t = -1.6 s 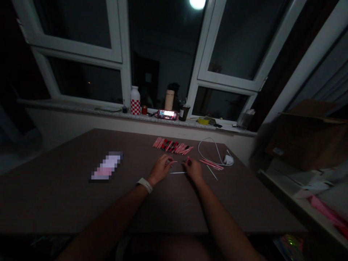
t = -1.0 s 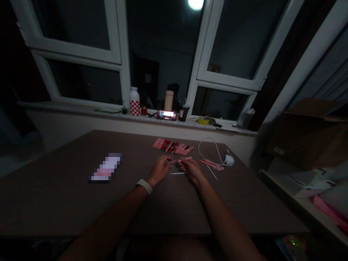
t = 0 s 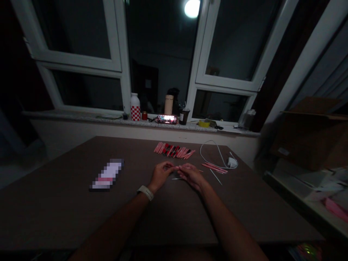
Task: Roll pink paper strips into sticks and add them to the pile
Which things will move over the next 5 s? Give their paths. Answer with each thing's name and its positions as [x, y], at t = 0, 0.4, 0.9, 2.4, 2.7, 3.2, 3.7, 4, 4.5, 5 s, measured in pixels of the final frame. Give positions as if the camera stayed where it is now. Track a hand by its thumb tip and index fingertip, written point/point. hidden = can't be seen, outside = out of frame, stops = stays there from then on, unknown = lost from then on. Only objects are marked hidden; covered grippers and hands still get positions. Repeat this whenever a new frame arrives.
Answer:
pink pen-like stick: [178, 168] [176, 167] [171, 171] stops
thin white rod: [177, 179] [177, 179] [177, 179] [177, 179] [177, 179] [177, 179] [179, 179] [180, 172] [181, 168] [180, 168]
left hand: [176, 167]/[174, 168] [175, 166]/[177, 166] [170, 162]/[172, 163] [173, 171]/[171, 171] [171, 169]/[171, 170] [174, 171]/[174, 170] [174, 170]/[174, 170] [172, 168]/[173, 168] stops
right hand: [180, 168]/[181, 168] [176, 172]/[176, 169] [181, 165]/[185, 165] [184, 166]/[184, 166] [185, 167]/[185, 166] [184, 176]/[184, 175] [185, 178]/[185, 178] [185, 173]/[186, 173] [186, 170]/[187, 170] [186, 169]/[186, 170]

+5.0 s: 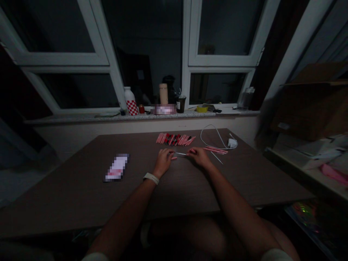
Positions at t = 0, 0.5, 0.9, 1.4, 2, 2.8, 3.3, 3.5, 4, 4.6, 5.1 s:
left hand: [173, 153]/[175, 153] [175, 155]/[176, 154] [175, 155]/[176, 156] [178, 158]/[176, 150] [175, 156]/[173, 155] [180, 161]/[182, 158] [179, 158]/[181, 158] [176, 154]/[177, 154] [177, 155]/[178, 154] [179, 157]/[180, 155] [179, 158]/[180, 157]
right hand: [187, 154]/[188, 155] [185, 156]/[185, 156] [183, 157]/[181, 156] [182, 158]/[182, 160] [186, 157]/[186, 159] [182, 160]/[183, 158] [187, 148]/[186, 148] [191, 147]/[188, 147] [187, 153]/[183, 149] [184, 158]/[185, 156] [181, 159]/[180, 160]

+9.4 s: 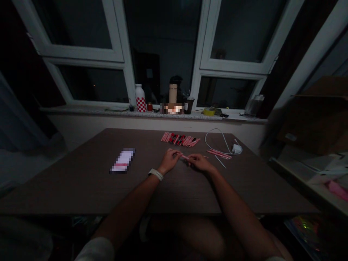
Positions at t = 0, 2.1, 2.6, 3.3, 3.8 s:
pink pen-like stick: [185, 157] hidden [196, 142] stops
left hand: [182, 154]/[182, 154] [184, 160]/[183, 162] stops

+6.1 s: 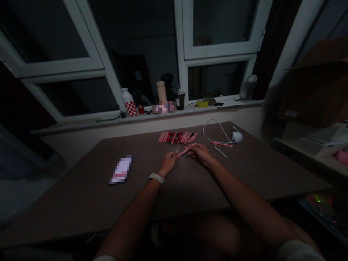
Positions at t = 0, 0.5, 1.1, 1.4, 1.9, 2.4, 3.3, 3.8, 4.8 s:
pink pen-like stick: [184, 152] [185, 150] [185, 150] [184, 151] [184, 151] [185, 150] [175, 151] [176, 153] [183, 159]
thin white rod: hidden hidden hidden hidden hidden hidden [189, 149] [187, 154] [186, 162]
left hand: [178, 151]/[179, 159] [180, 152]/[180, 157] [181, 153]/[181, 156] [182, 153]/[181, 154] [182, 154]/[181, 155] [181, 154]/[180, 155] [170, 149]/[171, 153] [172, 151]/[171, 154] [181, 156]/[178, 158]
right hand: [189, 145]/[189, 147] [189, 146]/[189, 147] [189, 145]/[189, 147] [189, 146]/[189, 147] [189, 145]/[190, 148] [190, 145]/[190, 147] [200, 141]/[201, 144] [197, 143]/[199, 146] [192, 152]/[192, 152]

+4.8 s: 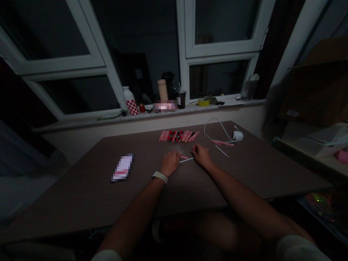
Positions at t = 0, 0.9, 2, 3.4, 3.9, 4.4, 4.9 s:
pink pen-like stick: [184, 157] [183, 157] [180, 159] [180, 153] stops
left hand: [181, 154]/[179, 157] [188, 161]/[179, 158] [180, 160]/[180, 160] [177, 153]/[179, 152] [178, 152]/[179, 152] [175, 153]/[175, 151] [174, 155]/[174, 154]

